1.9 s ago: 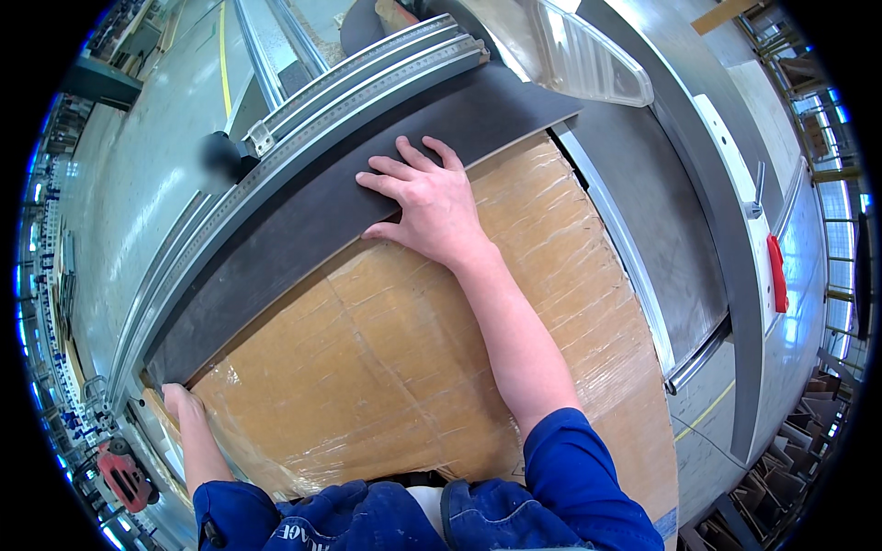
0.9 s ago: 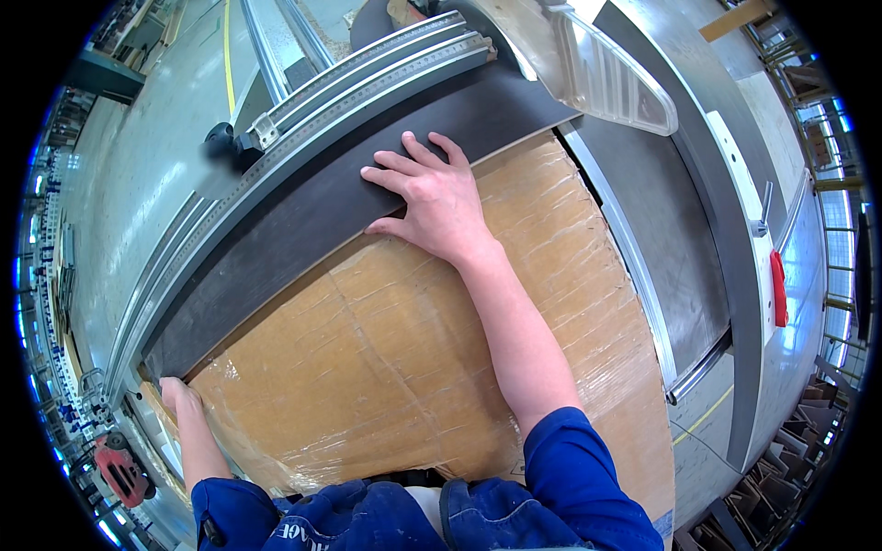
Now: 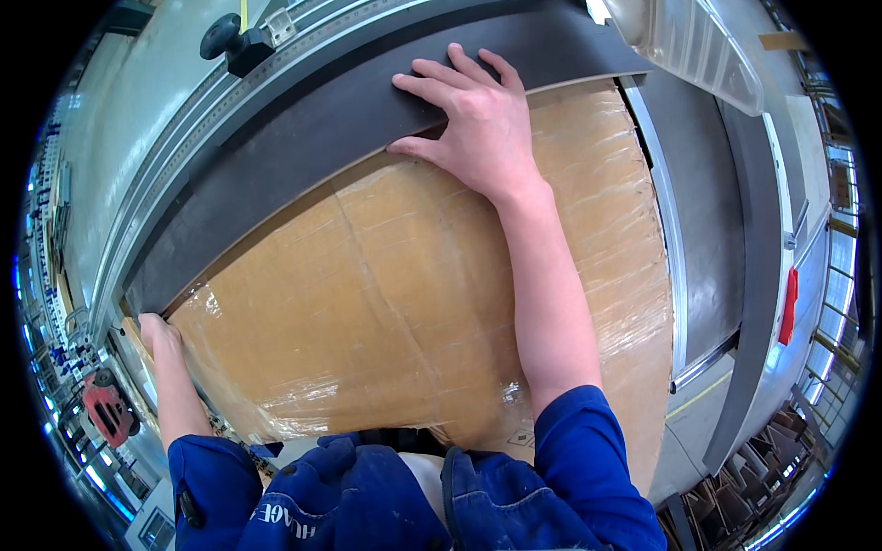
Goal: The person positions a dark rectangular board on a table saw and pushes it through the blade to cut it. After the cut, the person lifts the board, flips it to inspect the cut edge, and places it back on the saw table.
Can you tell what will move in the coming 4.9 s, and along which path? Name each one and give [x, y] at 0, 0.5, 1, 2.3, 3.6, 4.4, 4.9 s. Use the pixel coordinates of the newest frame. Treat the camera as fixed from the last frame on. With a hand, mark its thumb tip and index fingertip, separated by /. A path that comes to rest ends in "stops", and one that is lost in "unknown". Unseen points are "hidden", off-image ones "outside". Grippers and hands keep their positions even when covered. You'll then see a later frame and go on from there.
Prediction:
dark notched board with white back: [331, 129] [340, 123] [327, 119] [335, 138] [342, 102] [364, 100] [366, 100]
left hand: [138, 308]/[155, 320] [139, 309]/[154, 322] [138, 307]/[156, 316] [143, 310]/[159, 319] [143, 269]/[122, 281] [406, 143]/[415, 37] [413, 135]/[419, 38]

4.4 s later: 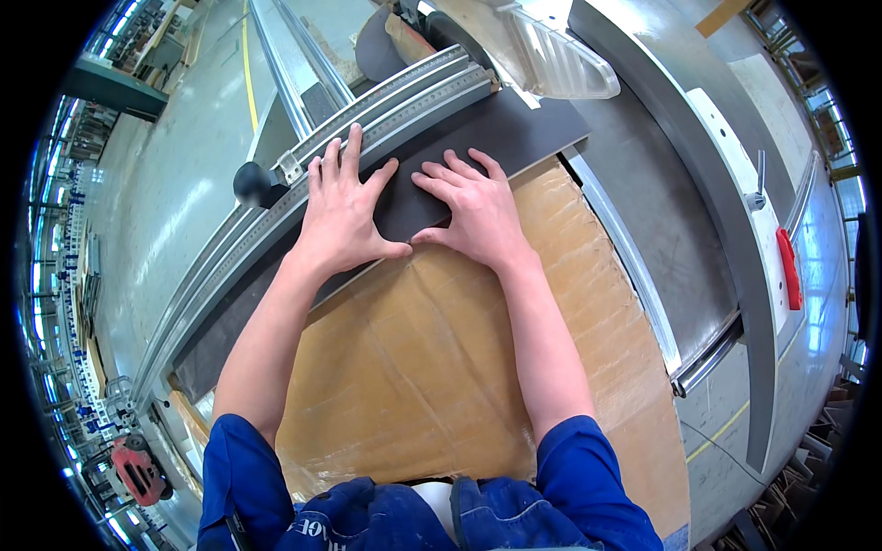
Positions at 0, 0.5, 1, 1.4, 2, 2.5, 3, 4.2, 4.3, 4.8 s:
cardboard-covered sliding saw table with fence: [438, 358] [442, 354] [443, 353] [447, 349] [457, 350] [464, 350] stops
left hand: [400, 249]/[391, 161] [404, 242]/[394, 160] [405, 238]/[394, 157] [412, 234]/[408, 150] [420, 225]/[418, 157] stops
right hand: [423, 237]/[420, 176] [427, 232]/[422, 175] [429, 228]/[424, 174] [433, 224]/[425, 171] [442, 219]/[432, 174] [463, 208]/[460, 191] [612, 164]/[626, 153] [545, 155]/[589, 129] stops

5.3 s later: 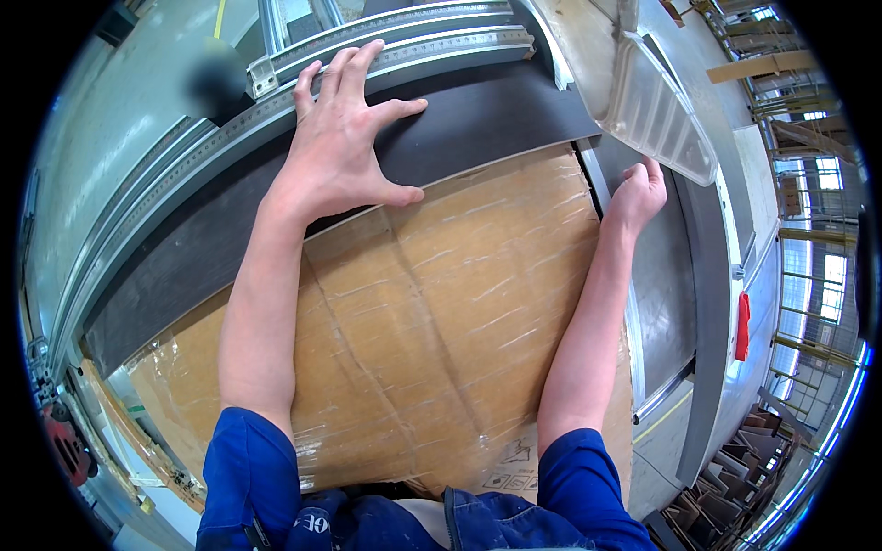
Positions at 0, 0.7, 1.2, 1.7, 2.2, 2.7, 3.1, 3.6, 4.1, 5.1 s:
dark notched board with white back: [336, 167] [333, 161] [357, 134] [341, 163] stops
cardboard-covered sliding saw table with fence: [411, 333] [408, 333] [421, 308] [414, 328] stops
left hand: [397, 186]/[417, 106] [379, 187]/[408, 101] [367, 184]/[395, 97] [390, 186]/[412, 104] [395, 184]/[418, 105] [393, 185]/[417, 104] [393, 186]/[416, 105] [389, 185]/[415, 106] [386, 186]/[408, 106] [380, 190]/[401, 107]
right hand: [633, 168]/[627, 155] [699, 233]/[713, 225] [712, 220]/[722, 215] [546, 143]/[597, 137] [552, 142]/[604, 136] [553, 142]/[607, 134] [554, 143]/[603, 134] [553, 143]/[603, 131] [555, 141]/[597, 135] [555, 141]/[595, 133]

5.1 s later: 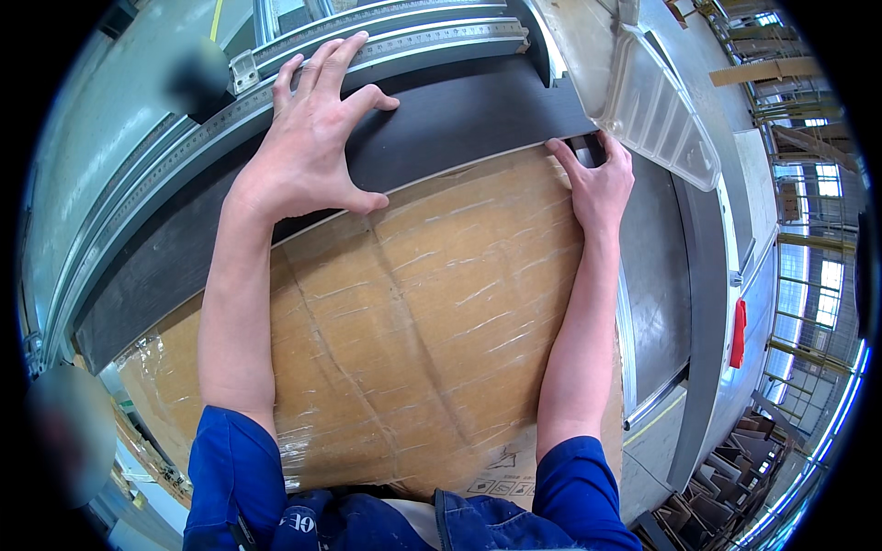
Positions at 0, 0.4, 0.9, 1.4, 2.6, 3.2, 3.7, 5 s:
dark notched board with white back: [331, 167] [331, 166] [331, 166] [331, 166] [257, 198] [233, 223] [193, 432] [238, 522]
cardboard-covered sliding saw table with fence: [402, 333] [403, 333] [402, 332] [402, 332] [382, 330] [380, 364] stops
left hand: [364, 189]/[386, 103] [363, 188]/[386, 102] [361, 189]/[383, 103] [360, 190]/[383, 103] [170, 281]/[144, 267] [107, 353]/[115, 337] [111, 507]/[110, 483] [91, 454]/[96, 427]
right hand: [547, 140]/[589, 133] [546, 139]/[589, 133] [546, 140]/[589, 132] [545, 139]/[588, 133] [474, 396]/[506, 368] [440, 477]/[458, 463] [319, 417]/[298, 402] outside

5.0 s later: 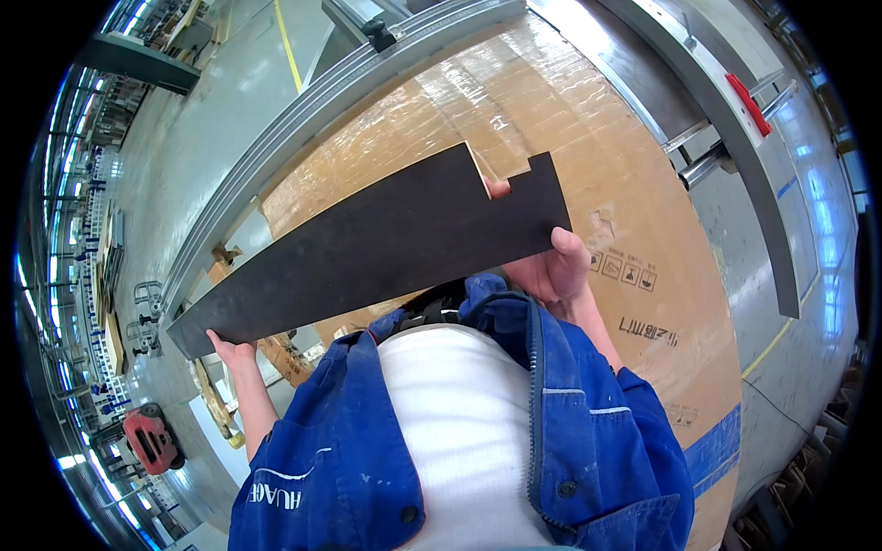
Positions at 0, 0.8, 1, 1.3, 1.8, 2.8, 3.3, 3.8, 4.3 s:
dark notched board with white back: [367, 248] [387, 272] [386, 281] [388, 288] [393, 289] [401, 255] [404, 250] [391, 250] [390, 226]
left hand: [204, 329]/[220, 310] [225, 325]/[229, 336] [221, 332]/[226, 343] [221, 333]/[226, 344] [217, 328]/[222, 339] [226, 298]/[229, 310] [234, 297]/[235, 308] [246, 298]/[247, 304] [254, 316]/[265, 300]
right hand: [558, 237]/[498, 180] [567, 149]/[541, 174] [551, 141]/[535, 173] [555, 141]/[541, 177] [564, 144]/[550, 183] [572, 137]/[556, 163] [576, 139]/[559, 165] [607, 180]/[559, 167] [558, 173]/[544, 160]

